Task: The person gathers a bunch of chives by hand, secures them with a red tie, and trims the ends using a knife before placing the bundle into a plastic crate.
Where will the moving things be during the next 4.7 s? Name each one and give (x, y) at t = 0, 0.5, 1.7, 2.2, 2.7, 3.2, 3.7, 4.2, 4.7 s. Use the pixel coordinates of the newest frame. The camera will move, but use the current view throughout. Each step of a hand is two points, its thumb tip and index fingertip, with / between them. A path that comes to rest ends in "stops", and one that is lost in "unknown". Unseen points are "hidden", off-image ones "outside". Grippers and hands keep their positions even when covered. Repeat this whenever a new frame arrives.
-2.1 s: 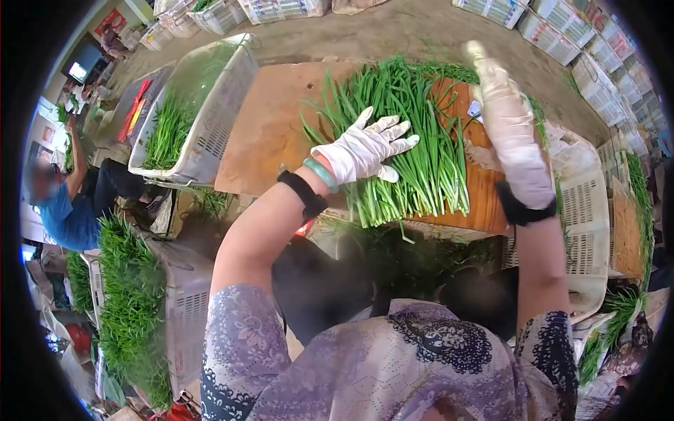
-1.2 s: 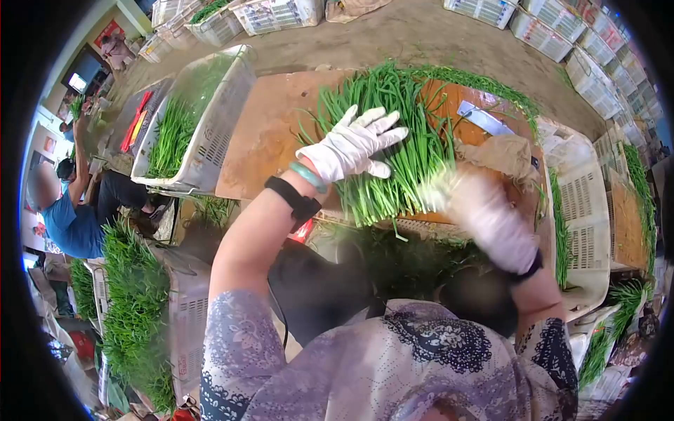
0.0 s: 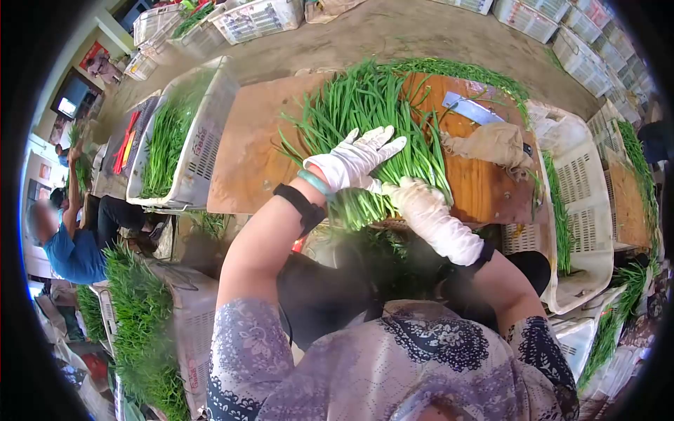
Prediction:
left hand: (378, 194)/(404, 142) (378, 194)/(404, 143) (407, 181)/(425, 142) (410, 159)/(408, 141) (399, 159)/(422, 149) (395, 162)/(416, 150) (396, 163)/(416, 150) (392, 139)/(408, 110) (331, 161)/(332, 159)
right hand: (397, 196)/(395, 191) (407, 227)/(405, 225) (415, 273)/(414, 272) (415, 175)/(426, 176) (407, 177)/(419, 180) (419, 238)/(429, 240) (403, 222)/(410, 223) (467, 101)/(473, 88) (414, 166)/(428, 149)

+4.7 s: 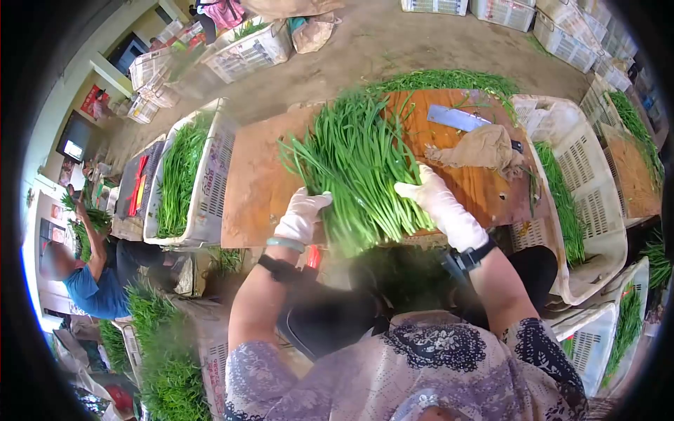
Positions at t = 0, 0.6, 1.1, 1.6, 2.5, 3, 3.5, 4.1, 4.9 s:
bunch of green chives: (360, 171) (368, 169) (365, 174) (364, 173) (388, 76) (338, 180) (331, 167) (342, 168) (325, 175)
left hand: (325, 191)/(326, 189) (327, 178)/(328, 158) (339, 166)/(322, 147) (366, 142)/(367, 139) (403, 97)/(378, 58) (340, 177)/(328, 157) (329, 192)/(318, 186) (286, 145)/(289, 131) (268, 153)/(271, 138)
right hand: (402, 185)/(415, 166) (395, 162)/(403, 157) (389, 167)/(399, 151) (357, 161)/(352, 149) (380, 123)/(382, 81) (344, 179)/(334, 144) (342, 169)/(332, 135) (390, 202)/(409, 200) (370, 205)/(385, 206)

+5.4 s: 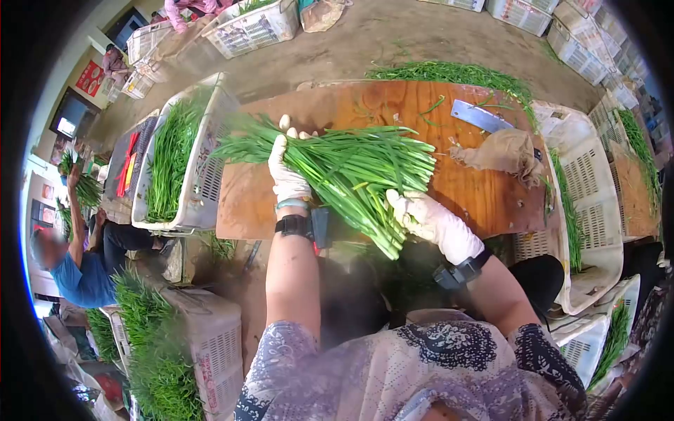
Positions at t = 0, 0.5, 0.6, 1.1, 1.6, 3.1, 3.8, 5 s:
bunch of green chives: (339, 171) (340, 170) (341, 169) (341, 168) (345, 162) (349, 165) (348, 168) (385, 158)
beige cloth rag: (505, 154) (505, 154) (505, 154) (505, 154) (505, 154) (497, 141) (509, 154) (509, 154)
loose chive leaf: hidden (433, 205) (466, 193) (405, 173) (438, 50) hidden hidden hidden
left hand: (282, 136)/(285, 121) (286, 133)/(288, 119) (284, 133)/(287, 119) (288, 130)/(291, 118) (292, 127)/(294, 114) (289, 125)/(299, 112) (284, 125)/(298, 113) (393, 119)/(404, 84)
right hand: (387, 194)/(381, 198) (435, 224)/(434, 237) (461, 222)/(459, 235) (394, 235)/(393, 233) (474, 98)/(470, 82) (479, 160)/(477, 143) (480, 171)/(467, 173) (455, 164)/(465, 141)

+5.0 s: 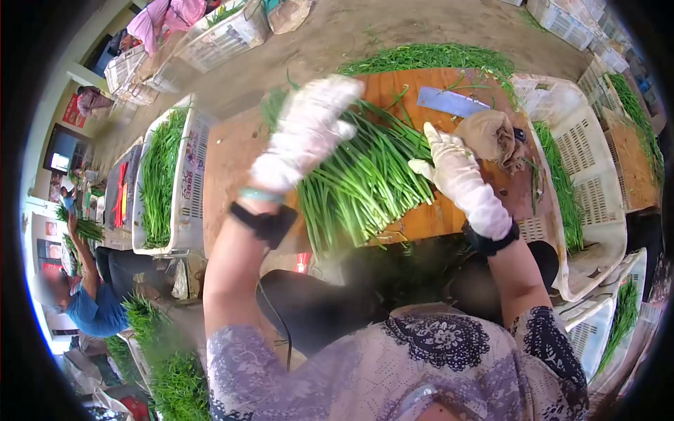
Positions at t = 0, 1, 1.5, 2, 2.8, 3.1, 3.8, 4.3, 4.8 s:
left hand: (339, 127)/(344, 87) (374, 181)/(382, 140) unknown
right hand: (420, 161)/(429, 134) (400, 174)/(408, 185) (403, 194)/(420, 189) (395, 176)/(404, 176) (398, 185)/(407, 189) (396, 183)/(402, 191) (394, 176)/(398, 189) (401, 182)/(413, 178) (401, 184)/(407, 191)

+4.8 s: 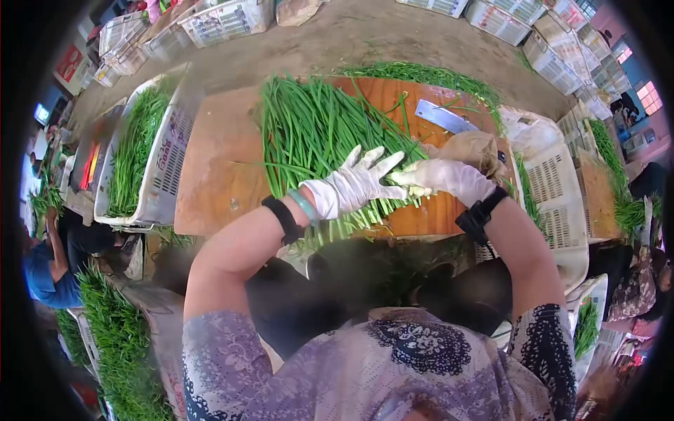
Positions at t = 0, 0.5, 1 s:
left hand: (370, 192)/(407, 194) (387, 197)/(406, 180) (397, 200)/(394, 152)
right hand: (395, 181)/(398, 190) (403, 185)/(409, 181) (486, 124)/(484, 122)

